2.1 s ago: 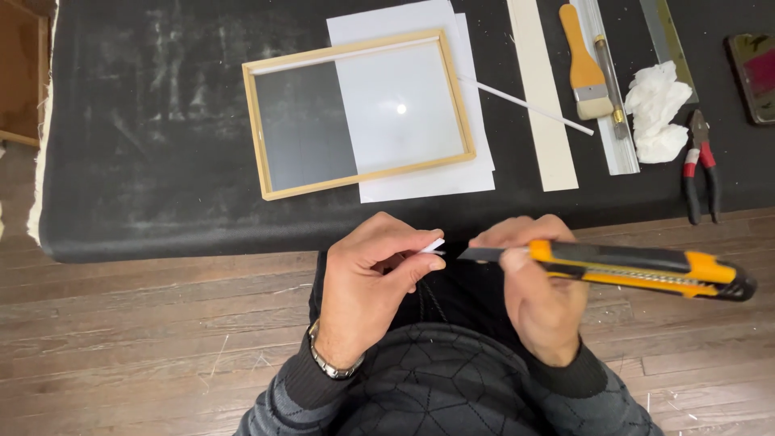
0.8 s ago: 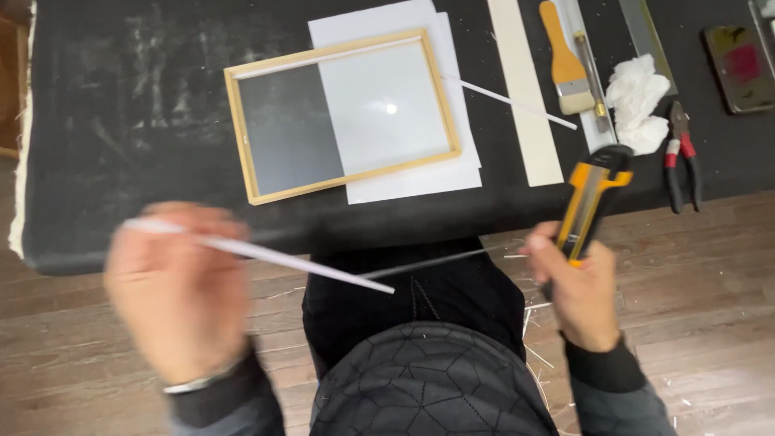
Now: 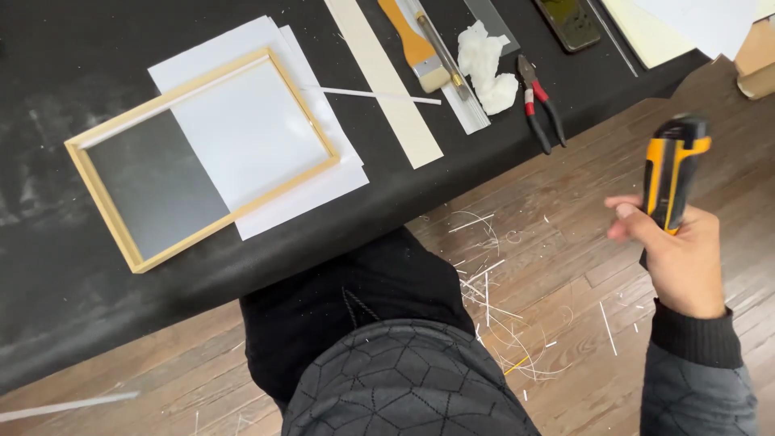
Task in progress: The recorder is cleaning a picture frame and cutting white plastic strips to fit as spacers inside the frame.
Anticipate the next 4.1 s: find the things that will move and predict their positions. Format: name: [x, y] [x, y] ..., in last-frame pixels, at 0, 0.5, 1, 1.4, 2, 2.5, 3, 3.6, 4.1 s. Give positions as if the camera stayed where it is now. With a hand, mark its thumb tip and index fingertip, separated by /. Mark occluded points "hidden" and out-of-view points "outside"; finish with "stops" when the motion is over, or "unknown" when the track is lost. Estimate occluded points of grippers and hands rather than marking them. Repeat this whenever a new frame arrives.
yellow and black utility knife: [670, 182] [638, 179] [525, 244] [389, 270] [394, 215] [367, 229] [390, 268] [352, 287] [303, 312]
thin white plastic strip: [102, 345] [94, 356] [141, 361] [163, 345] [235, 313] [235, 332] [206, 333] [205, 319] [172, 322]
right hand: [622, 209]/[615, 211] [613, 199]/[585, 202] [490, 238]/[478, 210] [399, 286]/[383, 269] [371, 240]/[370, 239] [347, 257]/[347, 253] [376, 277]/[369, 213] [344, 267]/[331, 249] [288, 307]/[279, 289]

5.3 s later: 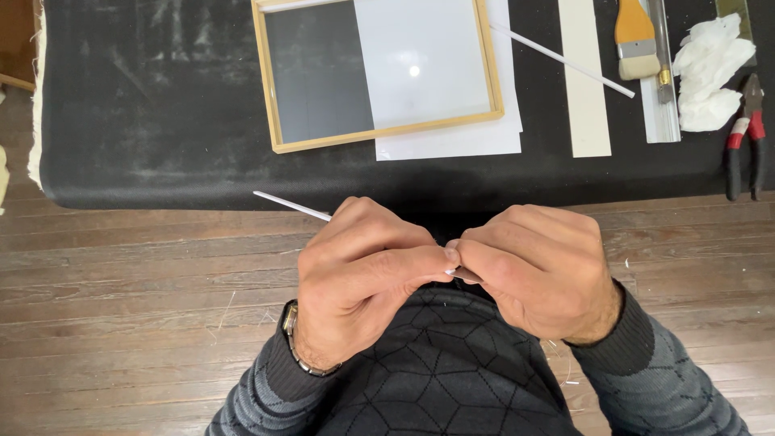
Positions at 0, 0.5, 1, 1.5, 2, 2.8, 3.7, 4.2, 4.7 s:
yellow and black utility knife: [470, 276] [472, 275] [472, 278] [504, 280] [505, 258] [483, 250] [484, 254] [484, 256] [486, 262]
thin white plastic strip: [351, 225] [349, 227] [351, 230] [358, 253] [422, 225] [429, 223] [431, 226] [433, 229] [385, 262]
left hand: [445, 275]/[448, 259] [445, 274]/[449, 258] [447, 277]/[451, 262] [445, 266]/[451, 252] [422, 231]/[427, 225] [426, 231]/[433, 225] [428, 234]/[433, 231] [429, 237]/[435, 231] [435, 244]/[438, 236]
right hand: [446, 266]/[462, 242] [444, 266]/[463, 244] [445, 274]/[462, 247] [503, 246]/[492, 245] [493, 281]/[491, 238] [497, 272]/[479, 216] [495, 280]/[477, 224] [496, 281]/[479, 225] [495, 276]/[487, 230]

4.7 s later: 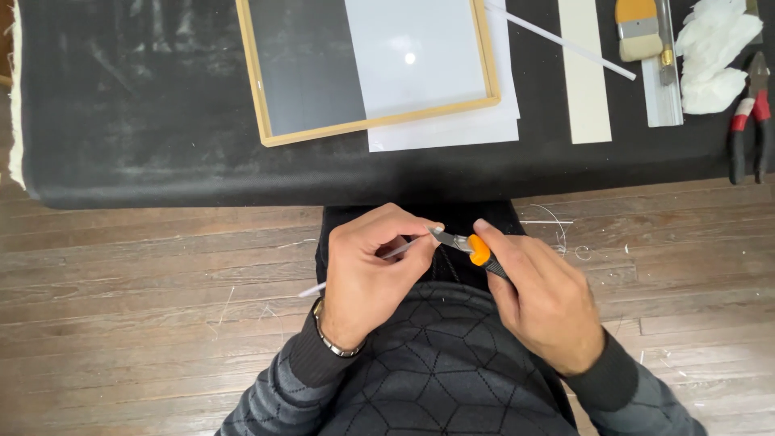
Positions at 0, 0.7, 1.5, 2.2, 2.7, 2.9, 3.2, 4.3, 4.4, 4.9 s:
yellow and black utility knife: [486, 256] [482, 259] [508, 245] [521, 251] [558, 237] [514, 232] [505, 210] [450, 267] stops
thin white plastic strip: [381, 258] [356, 216] [404, 222] [412, 225] [415, 205] [344, 239] [339, 250] [340, 231] stops
left hand: [432, 239]/[435, 230] [274, 173]/[278, 166] [331, 190]/[331, 168] [336, 189]/[333, 167] [282, 224]/[288, 217] [453, 272]/[442, 226] [443, 249]/[454, 224] [430, 265]/[430, 250] stops
right hand: [494, 269]/[485, 223] [447, 276]/[447, 266] [486, 255]/[481, 256] [498, 260]/[494, 259] [527, 240]/[528, 242] [486, 240]/[494, 237] [474, 234]/[481, 207] [443, 263]/[450, 247] stops

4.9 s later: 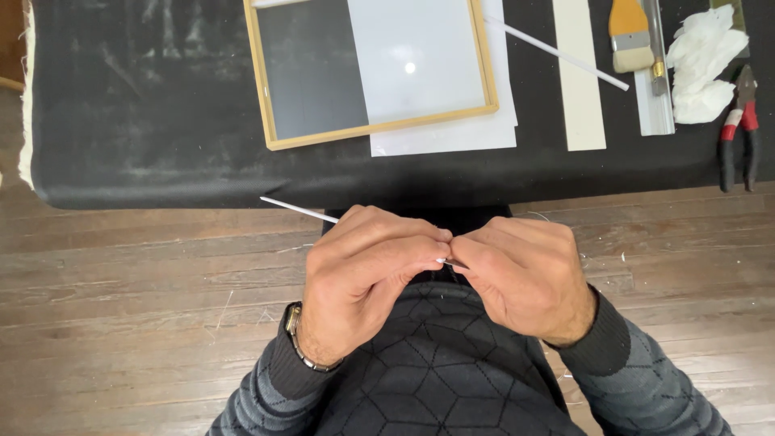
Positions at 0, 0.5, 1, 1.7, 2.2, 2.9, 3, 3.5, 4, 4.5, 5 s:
yellow and black utility knife: [457, 264] [459, 266] [458, 268] [487, 273] [470, 236] [469, 238] [468, 238] [469, 242] [467, 245] [482, 254] [568, 148]
thin white plastic strip: [349, 225] [348, 223] [348, 225] [405, 214] [413, 211] [414, 210] [413, 211] [413, 214] [414, 218] [413, 221] [315, 220]
left hand: [434, 262]/[438, 246] [438, 263]/[442, 251] [440, 270]/[441, 254] [403, 221]/[409, 209] [409, 219]/[418, 210] [408, 218]/[417, 210] [408, 218]/[417, 211] [410, 222]/[417, 216] [407, 229]/[414, 220] [411, 228]/[417, 219] [275, 174]/[270, 172]
right hand: [450, 256]/[458, 243] [448, 259]/[458, 246] [447, 256]/[453, 244] [478, 280]/[466, 249] [480, 255]/[465, 204] [481, 259]/[460, 203] [481, 260]/[460, 205] [479, 264]/[459, 209] [477, 263]/[460, 211] [484, 260]/[472, 218] [559, 167]/[564, 123]

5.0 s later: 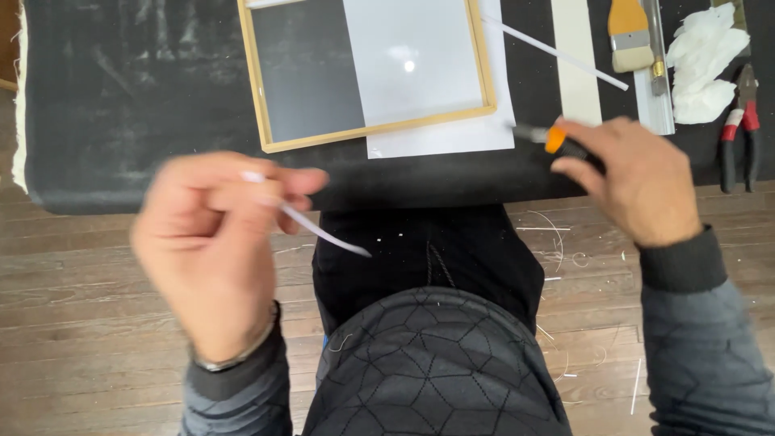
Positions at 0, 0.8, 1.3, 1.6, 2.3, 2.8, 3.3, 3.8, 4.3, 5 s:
yellow and black utility knife: [569, 145] [593, 105] stops
thin white plastic strip: [309, 224] [368, 159] [371, 141] [375, 146] [370, 158] [379, 163] [379, 163] [381, 156] [400, 75] [331, 52]
thin white plastic strip: outside outside outside [302, 1] [344, 2] [353, 22] [353, 22] [349, 26] [245, 53] [348, 182]
wooden picture frame with glass: [367, 58] [367, 58] [367, 58] [367, 58] [350, 56] [371, 34] [371, 34] [362, 50] [318, 31] [336, 99]
left hand: [267, 178]/[262, 175] [233, 139]/[234, 137] [264, 170]/[243, 148] [285, 175]/[271, 151] [278, 192]/[262, 175] [280, 134]/[265, 110] [354, 39]/[349, 25] [337, 22]/[337, 24] [248, 69]/[235, 57] [373, 202]/[344, 183]
right hand: [559, 166]/[565, 121] [489, 171]/[488, 158] [483, 129]/[482, 124] [471, 126]/[467, 119] [466, 151]/[471, 126] [489, 133]/[498, 109] [533, 86]/[537, 67] [416, 200]/[413, 170] [387, 126]/[404, 76] [356, 43]/[349, 33]

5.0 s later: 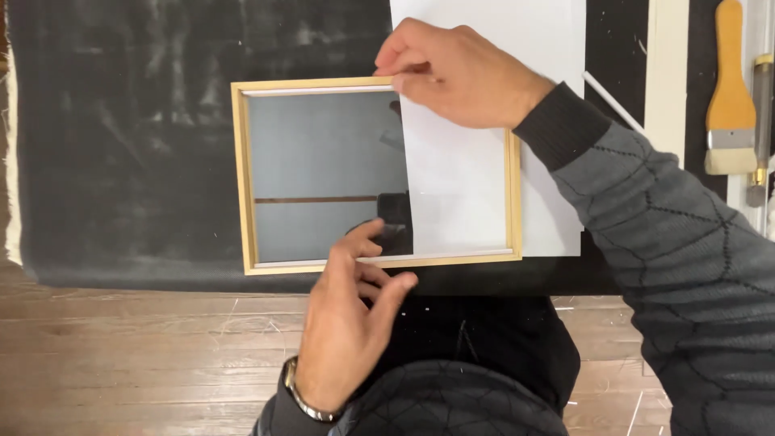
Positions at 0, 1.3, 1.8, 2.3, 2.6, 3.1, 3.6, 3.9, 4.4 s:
thin white plastic strip: [369, 90] [375, 75] [375, 75] [385, 81] [384, 76] [339, 71] [291, 67] stops
thin white plastic strip: [381, 258] [389, 244] [391, 243] [392, 256] [392, 253] [389, 243] [399, 244] [391, 234] [386, 224]
wooden picture frame with glass: [377, 173] [378, 154] [378, 154] [385, 164] [384, 160] [378, 144] [370, 152] stops
left hand: [409, 287]/[376, 256] [342, 254]/[321, 254] [282, 238]/[268, 241] [259, 241]/[252, 215] [255, 238]/[247, 210] [262, 232]/[251, 211] [321, 240]/[309, 238] [327, 238]/[318, 238] [342, 242]/[334, 239]
right hand: [403, 78]/[395, 58] [495, 224]/[508, 212] [541, 198]/[554, 188] [529, 249]/[528, 202] [533, 245]/[532, 197] [538, 225]/[545, 186] [516, 231]/[535, 229] [509, 229]/[526, 225] [513, 225]/[532, 219]

